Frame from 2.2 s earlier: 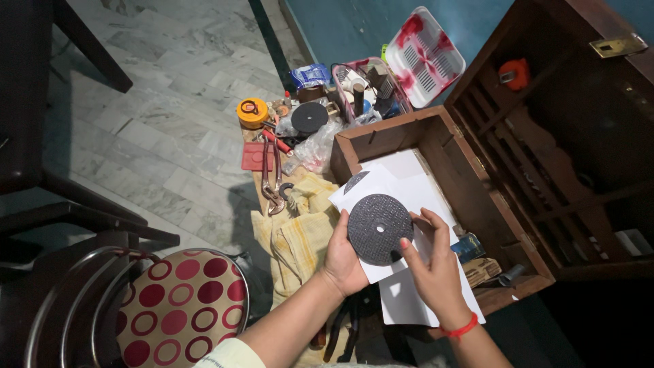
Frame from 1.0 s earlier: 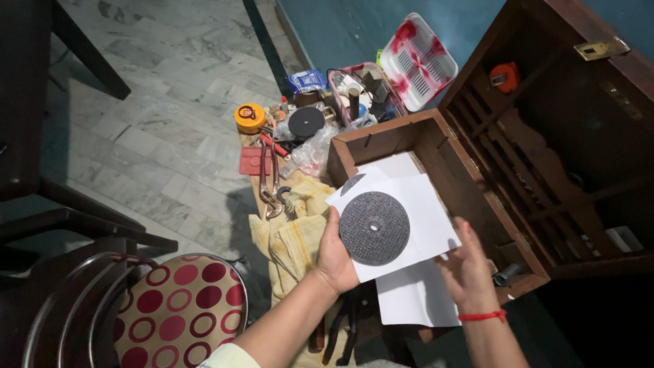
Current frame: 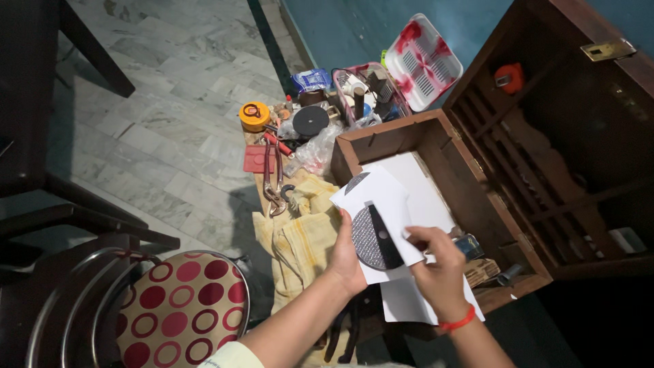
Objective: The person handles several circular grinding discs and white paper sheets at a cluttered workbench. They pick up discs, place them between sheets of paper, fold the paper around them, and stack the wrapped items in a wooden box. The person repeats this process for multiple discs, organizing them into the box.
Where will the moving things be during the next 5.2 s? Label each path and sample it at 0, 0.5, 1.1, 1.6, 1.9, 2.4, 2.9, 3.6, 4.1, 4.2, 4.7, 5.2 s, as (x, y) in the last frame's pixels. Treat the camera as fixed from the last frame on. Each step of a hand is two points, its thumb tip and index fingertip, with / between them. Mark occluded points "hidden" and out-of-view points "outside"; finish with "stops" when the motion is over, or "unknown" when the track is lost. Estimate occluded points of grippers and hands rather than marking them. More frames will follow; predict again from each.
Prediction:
gray mesh grinding disc: (372, 239) (367, 244) (384, 235) (384, 235) (381, 234) (363, 250) (352, 228) (371, 235) (378, 209) (390, 203) hidden hidden
white paper sheet: (391, 233) (390, 231) (418, 225) (421, 227) (418, 225) (383, 226) (381, 227) (390, 263) (391, 230) (393, 212) (376, 219) (383, 205)
left hand: (341, 209)/(386, 210) (361, 216)/(385, 217) (360, 216)/(383, 216) (357, 215)/(382, 216) (356, 214)/(378, 214) (352, 212)/(377, 212) (372, 225)/(375, 219) (389, 246)/(389, 237) (381, 228)/(375, 207) (379, 227)/(376, 206) (391, 246)/(391, 238) (391, 240)/(388, 211)
right hand: (410, 248)/(409, 230) (401, 271)/(392, 255) (466, 225)/(471, 228) (473, 223)/(474, 225) (463, 227)/(462, 227) (387, 262)/(390, 258) (373, 282)/(378, 264) (391, 263)/(402, 240) (406, 244)/(426, 228) (410, 240)/(412, 230) (412, 231)/(399, 234) (415, 218)/(415, 227)

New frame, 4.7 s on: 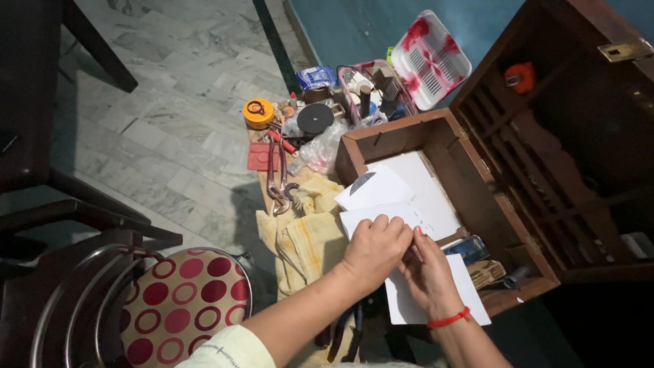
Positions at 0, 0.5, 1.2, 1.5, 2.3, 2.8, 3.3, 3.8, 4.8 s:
white paper sheet: (383, 218) (390, 203) (381, 186) (378, 189) (378, 190) (378, 183) (377, 189) (378, 192) (378, 195)
left hand: (399, 245)/(399, 237) (399, 239)/(396, 210) (361, 190)/(355, 167) (360, 198)/(363, 174) (357, 202)/(365, 181) (357, 191)/(362, 166) (358, 197)/(358, 174) stops
right hand: (419, 230)/(406, 233) (422, 217)/(421, 226) (405, 183)/(402, 188) (403, 185)/(398, 188) (395, 201)/(394, 201) (393, 198)/(400, 202) (393, 204)/(399, 199) (394, 208)/(401, 202) (392, 212)/(402, 204)

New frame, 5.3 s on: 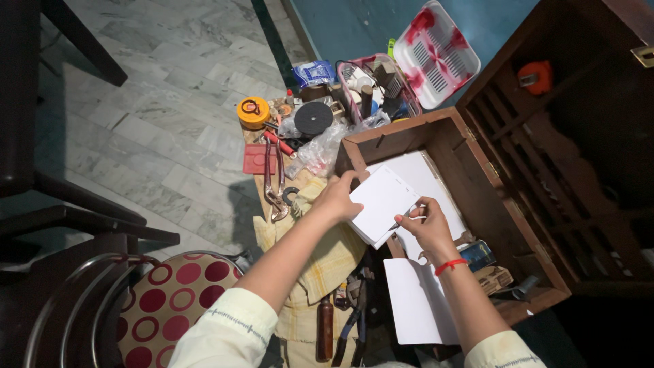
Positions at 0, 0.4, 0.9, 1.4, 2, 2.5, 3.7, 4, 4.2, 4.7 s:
black grinding disc with orange label: (313, 118) (313, 118) (313, 118) (313, 118) (313, 118) (313, 118) (323, 116) (322, 112) (317, 98) (355, 192)
left hand: (362, 209)/(356, 173) (376, 206)/(379, 183) (391, 224)/(395, 195) (392, 227)/(395, 193) (314, 157)/(312, 139) (313, 146)/(309, 105) (309, 137)/(332, 102) (312, 135)/(330, 95) (319, 125)/(324, 76) (351, 221)/(361, 154)
right hand: (396, 218)/(412, 203) (409, 213)/(425, 198) (413, 217)/(422, 204) (414, 215)/(422, 203) (433, 212)/(443, 198) (451, 224)/(464, 209) (463, 259)/(481, 248) (467, 262)/(488, 252) (473, 256)/(494, 245) (386, 280)/(418, 213)

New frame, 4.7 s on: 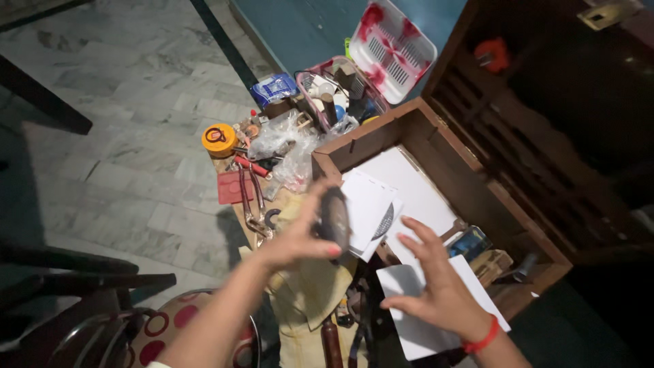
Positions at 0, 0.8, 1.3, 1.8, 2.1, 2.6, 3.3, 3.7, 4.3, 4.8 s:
black grinding disc with orange label: (335, 222) (459, 307) (507, 296) (500, 306) (534, 311) (529, 321) (526, 323) (516, 327) (514, 328) (525, 329)
thin paper booklet with printed tables: (429, 312) (429, 312) (449, 316) (446, 320) (447, 334) (463, 353) outside outside outside outside
left hand: (337, 253)/(335, 180) (456, 304)/(444, 246) (400, 305)/(381, 300) (397, 314)/(391, 317) (388, 322)/(380, 320) (389, 324)/(370, 287) (427, 329)/(425, 275) (428, 329)/(424, 275) (433, 323)/(429, 279) (434, 325)/(427, 280)
right hand: (386, 307)/(402, 232) (450, 346)/(462, 271) (486, 333)/(507, 252) (483, 343)/(498, 262) (513, 347)/(524, 268) (544, 357)/(510, 280) (542, 362)/(507, 282) (536, 362)/(498, 289) outside/(494, 286) (479, 335)/(481, 271)

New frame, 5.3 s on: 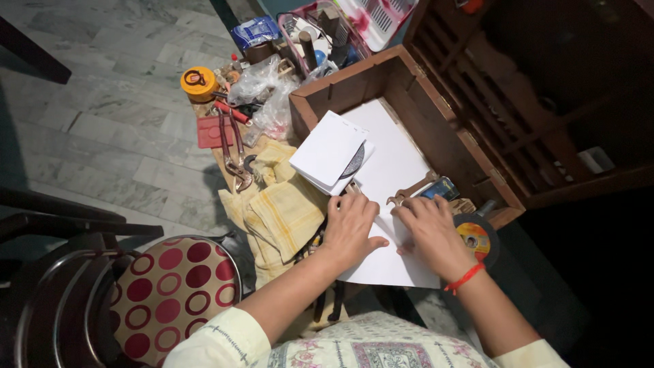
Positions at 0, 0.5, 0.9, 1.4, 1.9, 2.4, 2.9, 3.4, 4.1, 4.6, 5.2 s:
white paper sheet: (393, 260) (388, 258) (393, 263) (389, 261) (372, 268) (375, 262) (375, 270) (375, 268) (311, 226) (351, 183) (402, 210)
thin paper booklet with printed tables: (407, 237) (407, 237) (407, 237) (407, 237) hidden hidden hidden hidden (384, 269) (373, 287) (400, 287)
left hand: (387, 245)/(374, 212) (378, 251)/(371, 213) (376, 253)/(372, 219) (362, 240)/(361, 227) (341, 252)/(340, 243) (343, 239)/(346, 245) (343, 282)/(341, 270) (342, 265)/(344, 266) (277, 243)/(292, 241) (327, 210)/(334, 206) (385, 224)/(387, 220)
right hand: (401, 250)/(393, 209) (406, 254)/(410, 236) (410, 263)/(416, 246) (407, 269)/(417, 269) (405, 266)/(407, 258) (408, 259)/(405, 262) (413, 252)/(402, 252) (409, 262)/(406, 266) (417, 245)/(407, 257) (400, 267)/(402, 256) (417, 278)/(418, 229)

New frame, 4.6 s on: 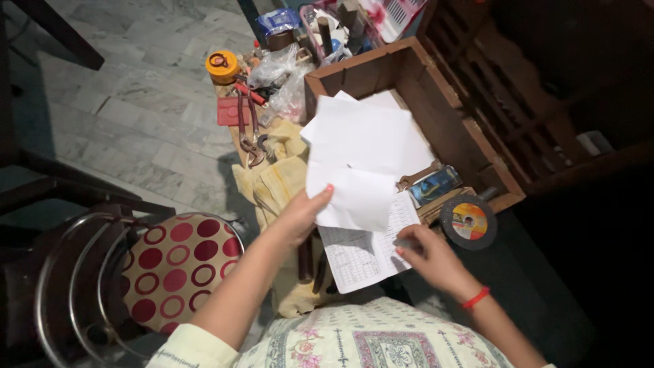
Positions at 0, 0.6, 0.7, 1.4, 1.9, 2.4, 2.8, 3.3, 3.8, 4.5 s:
black grinding disc with orange label: (469, 222) (469, 222) (469, 222) (477, 227) (487, 228) (438, 203) (427, 204) (417, 199) (420, 205) (412, 219)
white paper sheet: (357, 165) (405, 196) (412, 201) (423, 197) (423, 188) (424, 162) (418, 162) (408, 161) (425, 168) (415, 193)
thin paper booklet with printed tables: (368, 250) (388, 254) (390, 253) (403, 239) stops
left hand: (331, 189)/(339, 187) (387, 208)/(389, 205) (392, 212)/(392, 210) (399, 203)/(399, 210) (403, 205)/(405, 205) (406, 197)/(415, 193) (394, 184)/(418, 195) (400, 196)/(409, 190) (406, 198)/(414, 192) (398, 189)/(410, 192)
right hand: (399, 250)/(401, 241) (414, 258)/(419, 215) (420, 256)/(424, 218) (498, 239)/(495, 237) (507, 241)/(499, 236) (462, 220)/(454, 213) (443, 219)/(435, 212) (472, 202)/(473, 196) (443, 149)/(447, 135) (444, 215)/(431, 207)

